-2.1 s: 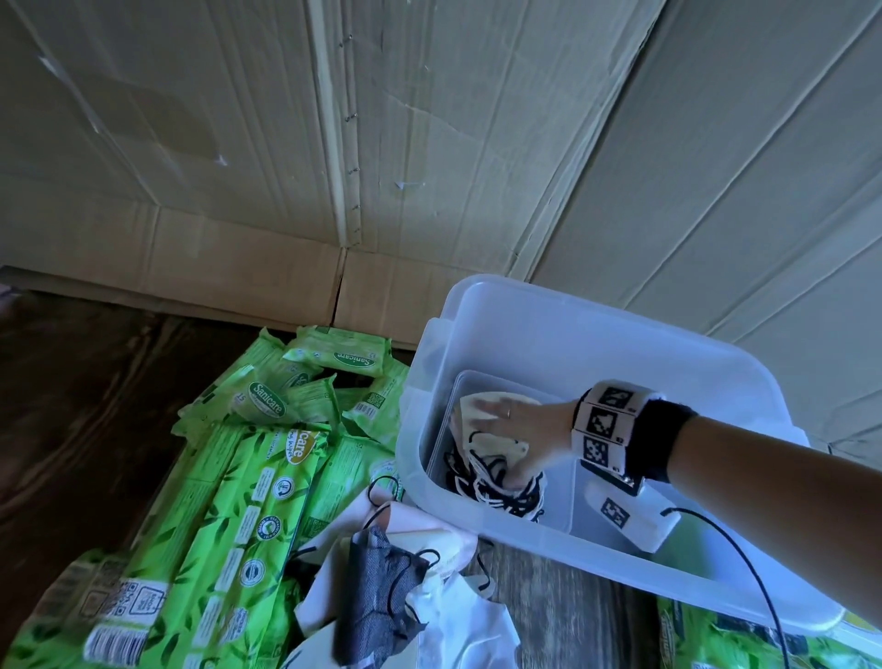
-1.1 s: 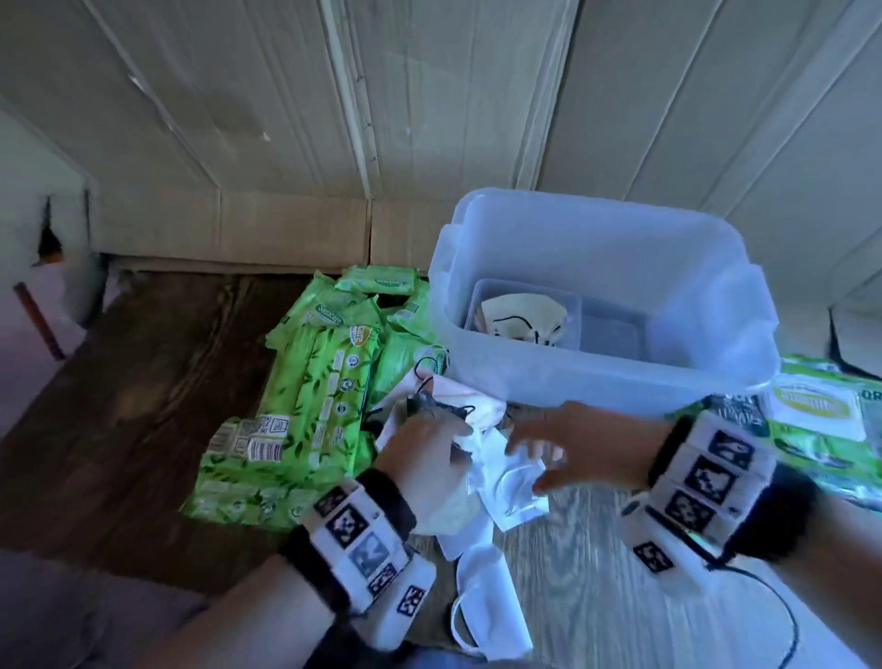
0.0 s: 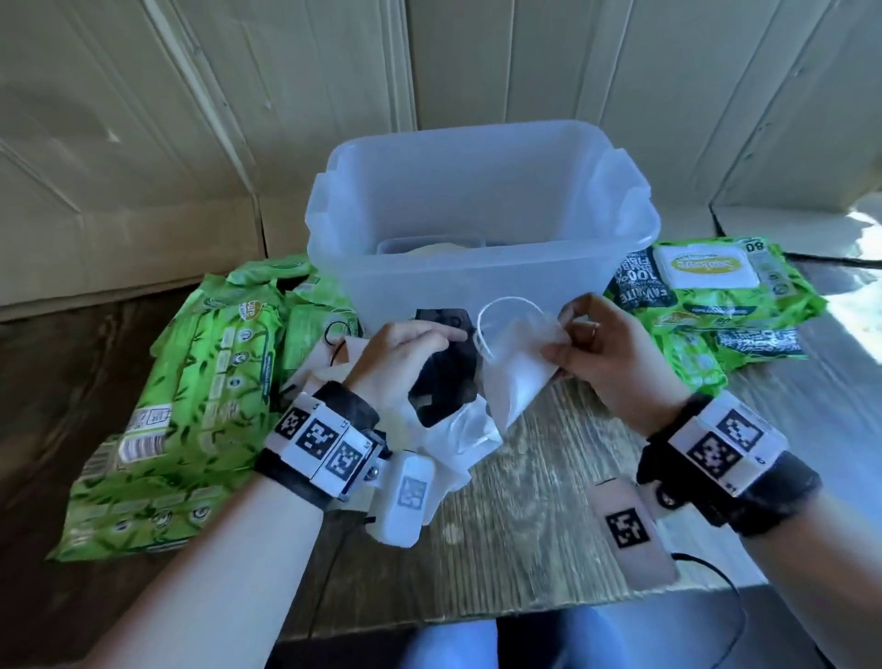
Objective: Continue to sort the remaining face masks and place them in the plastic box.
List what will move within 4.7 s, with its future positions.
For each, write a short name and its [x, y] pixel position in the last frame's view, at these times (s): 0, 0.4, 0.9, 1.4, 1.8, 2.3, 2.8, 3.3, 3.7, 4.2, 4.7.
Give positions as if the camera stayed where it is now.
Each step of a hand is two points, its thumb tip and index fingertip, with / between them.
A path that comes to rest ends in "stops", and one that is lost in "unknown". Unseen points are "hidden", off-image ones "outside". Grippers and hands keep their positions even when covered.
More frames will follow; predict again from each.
black face mask: [445, 366] [446, 389] [426, 411] [415, 415] [420, 415] [440, 425] [430, 471] [420, 424] [404, 411] [429, 420] [397, 449]
white face mask: [521, 366] [495, 360] [492, 367] [489, 391] [547, 402] [552, 424] [550, 435] [554, 445] [540, 421] [551, 420] [489, 399]
left hand: [441, 336]/[468, 337] [475, 374]/[477, 350] [459, 373]/[460, 354] [451, 386]/[459, 375] [445, 388]/[441, 360] [459, 417]/[456, 384] [458, 403]/[453, 391] [418, 366]/[429, 366] [426, 368]/[421, 368] [430, 395]/[446, 387] [439, 374]/[469, 386]
right hand: [544, 349]/[560, 333] [532, 354]/[536, 333] [514, 399]/[522, 396] [468, 418]/[489, 374] [544, 399]/[541, 409] [484, 359]/[483, 374] [461, 402]/[465, 403] [467, 408]/[476, 411] [482, 354]/[497, 304] [471, 373]/[503, 393] [493, 354]/[463, 346]

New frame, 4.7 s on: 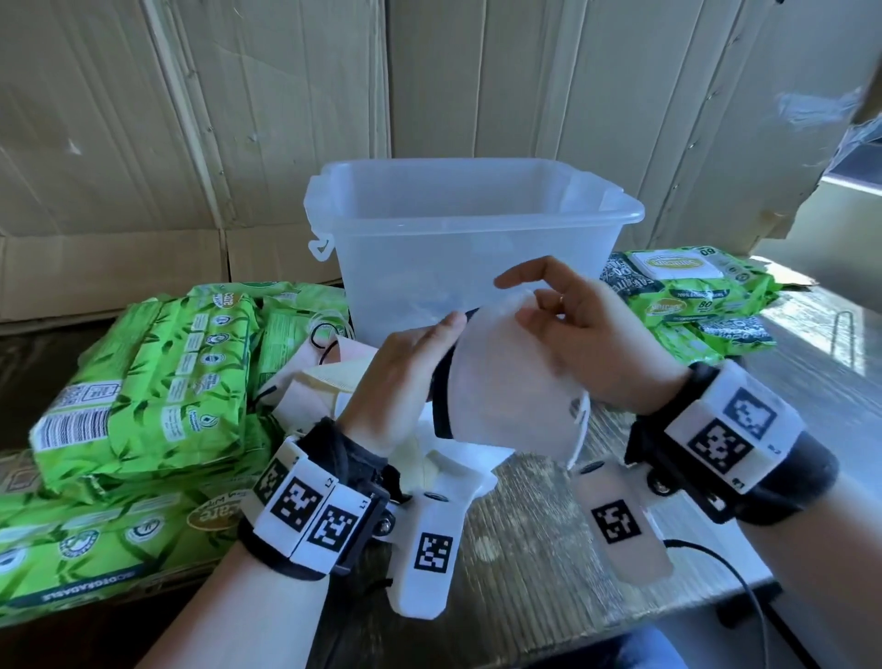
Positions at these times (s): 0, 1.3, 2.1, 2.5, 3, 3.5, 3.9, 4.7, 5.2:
black face mask: [442, 386] [412, 269] hidden hidden hidden hidden hidden [457, 187] [452, 178]
white face mask: [510, 379] [421, 331] [467, 336] [454, 337] [463, 223] [457, 252] [414, 274] [421, 291] [453, 248]
white face mask: [480, 458] [456, 478] [518, 344] [533, 280] [543, 74] [523, 103] [488, 193] [498, 204] [486, 196]
left hand: [476, 312]/[503, 335] [382, 324]/[413, 290] [490, 329]/[486, 336] [436, 309]/[423, 352] [441, 172]/[438, 227] [436, 211]/[461, 220] [421, 200]/[446, 219] [467, 225]/[473, 219] [446, 209]/[469, 212]
right hand: [523, 305]/[498, 285] [448, 482]/[463, 467] [491, 368]/[495, 357] [552, 244]/[515, 299] [529, 180]/[548, 103] [532, 176]/[527, 92] [520, 222]/[470, 239] [491, 205]/[510, 196] [482, 214]/[512, 161]

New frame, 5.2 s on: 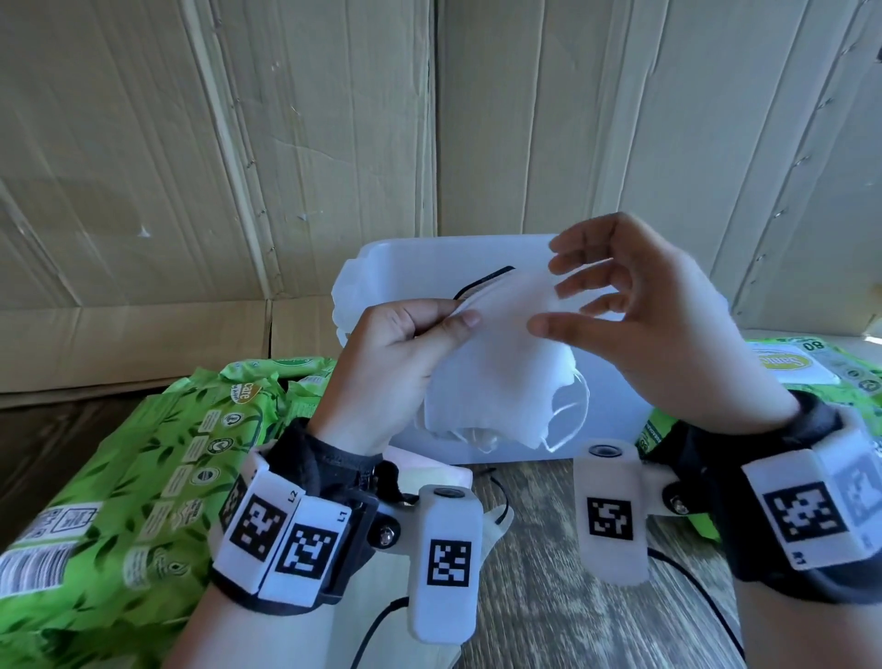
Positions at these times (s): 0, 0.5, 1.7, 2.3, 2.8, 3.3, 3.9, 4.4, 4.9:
black face mask: [482, 281] [483, 279] [497, 299] [456, 278] [529, 311] [564, 316] [569, 332] hidden hidden
white face mask: [482, 361] [490, 359] [495, 409] [474, 365] [534, 412] [537, 441] [551, 453] [441, 444] [304, 386]
white face mask: [503, 361] [517, 361] [515, 359] [539, 331] [630, 377] [544, 446] [561, 452] [449, 440] [309, 385]
left hand: [475, 315]/[502, 320] [470, 306]/[505, 317] [507, 343]/[518, 333] [468, 329]/[488, 309] [517, 277]/[567, 351] [555, 364]/[578, 374] [567, 402]/[586, 376] [427, 406]/[462, 405] [294, 373]/[317, 343]
right hand: [517, 327]/[554, 268] [536, 297]/[563, 293] [504, 361]/[521, 332] [522, 300]/[548, 298] [607, 365]/[636, 368] [630, 402]/[620, 344] [586, 367]/[621, 372] [464, 433]/[471, 333] [399, 547]/[375, 463]

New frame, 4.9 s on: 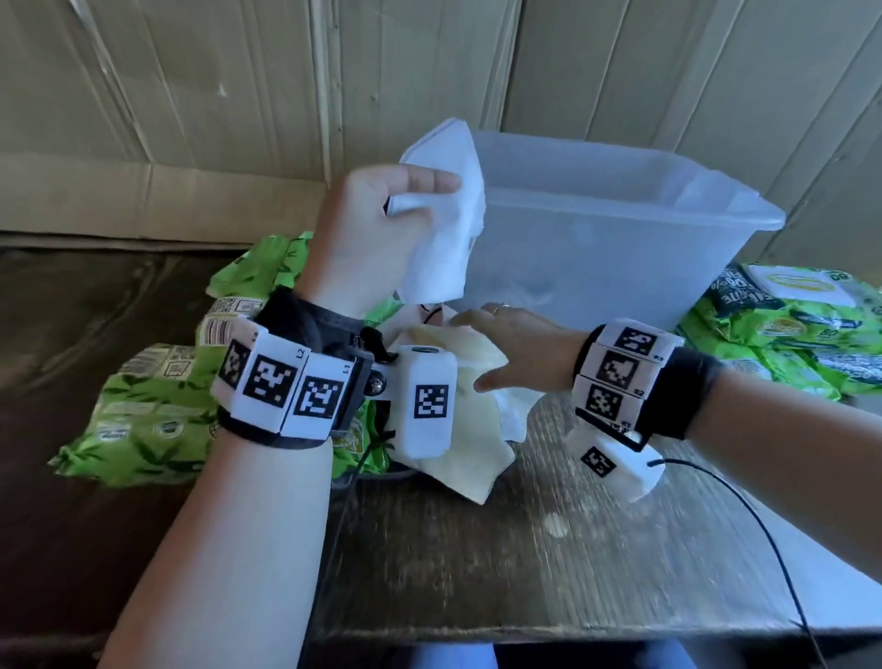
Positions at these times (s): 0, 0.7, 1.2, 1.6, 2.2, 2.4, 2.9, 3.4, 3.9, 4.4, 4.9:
white face mask: [441, 221] [438, 219] [533, 267] [556, 367] [550, 382] [549, 378] [546, 379] [535, 368] [556, 381] [552, 386] [542, 381]
white face mask: [445, 221] [442, 219] [538, 267] [559, 367] [555, 382] [553, 379] [552, 379] [540, 372] [562, 384] [556, 387] [546, 381]
bunch of pink and cream face masks: [462, 352] [483, 328] [651, 290] [612, 294] [568, 297] [571, 291] [572, 307] [582, 281] [582, 308] [580, 309] [573, 307]
left hand: [428, 213]/[467, 180] [412, 212]/[449, 177] [525, 245]/[548, 242] [627, 293]/[606, 297] [575, 296]/[565, 311] [552, 287]/[559, 305] [556, 297]/[589, 262] [544, 303]/[568, 290] [598, 300]/[592, 282] [572, 322]/[572, 258] [556, 317]/[561, 225]
right hand: [470, 383]/[450, 321] [503, 321]/[509, 317] [677, 257]/[698, 269] [589, 263]/[591, 288] [566, 313]/[570, 260] [591, 293]/[608, 242] [561, 293]/[579, 275] [647, 212]/[659, 215] [598, 240]/[609, 255] [575, 296]/[602, 239] [573, 302]/[584, 276]

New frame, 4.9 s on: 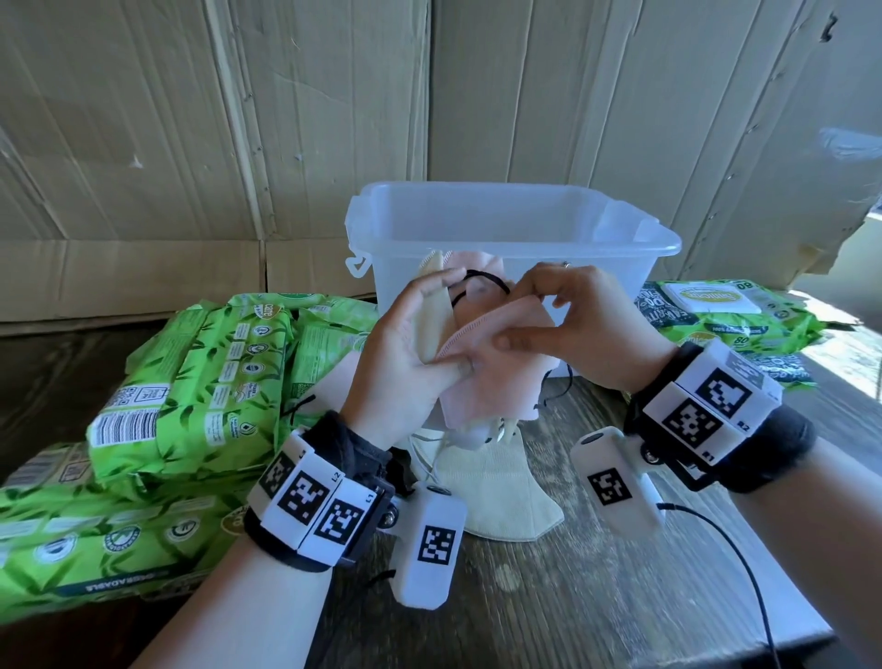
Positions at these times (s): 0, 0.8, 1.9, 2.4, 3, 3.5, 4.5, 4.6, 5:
white face mask: [471, 430] [460, 417] [473, 431] [468, 423] [469, 453] [459, 445] [455, 442] [459, 432] [446, 446]
white face mask: [475, 430] [464, 417] [476, 431] [472, 423] [473, 453] [461, 445] [459, 442] [463, 432] [450, 446]
bunch of pink and cream face masks: [493, 352] [497, 337] [522, 327] [520, 324] [521, 377] [506, 365] [518, 394] [522, 382] [521, 383]
left hand: [480, 362]/[468, 276] [457, 336]/[460, 284] [533, 374]/[514, 344] [467, 348]/[463, 331] [496, 358]/[503, 353] [497, 373]/[499, 358] [464, 348]/[479, 331] [459, 340]/[473, 325] [473, 378]/[496, 344]
right hand: [493, 347]/[500, 320] [556, 309]/[541, 320] [564, 292]/[549, 306] [597, 278]/[579, 276] [520, 377]/[502, 292] [524, 356]/[531, 332] [542, 382]/[531, 379] [553, 389]/[537, 380] [522, 358]/[511, 296]

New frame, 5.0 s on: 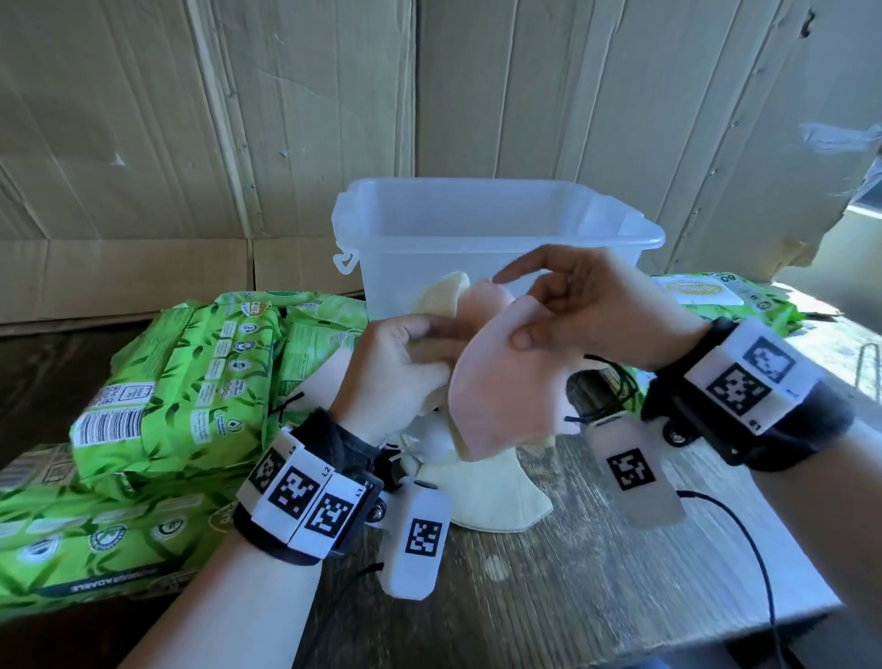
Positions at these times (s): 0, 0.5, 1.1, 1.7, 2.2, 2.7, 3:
white face mask: [434, 439] [452, 439] [465, 406] [460, 441] [481, 436] [469, 388] [440, 339]
white face mask: [438, 439] [456, 439] [469, 406] [464, 441] [485, 436] [473, 388] [444, 339]
bunch of pink and cream face masks: [507, 375] [505, 364] [528, 300] [495, 358] [509, 324] [547, 286] [532, 338]
left hand: [460, 371]/[483, 338] [456, 367]/[482, 330] [438, 351]/[437, 305] [449, 366]/[460, 323] [472, 387]/[471, 335] [463, 354]/[461, 338] [440, 311]/[449, 289]
right hand: [508, 350]/[496, 290] [492, 333]/[518, 307] [560, 255]/[564, 243] [489, 308]/[482, 303] [526, 276]/[513, 275] [566, 238]/[565, 231] [541, 292]/[528, 287]

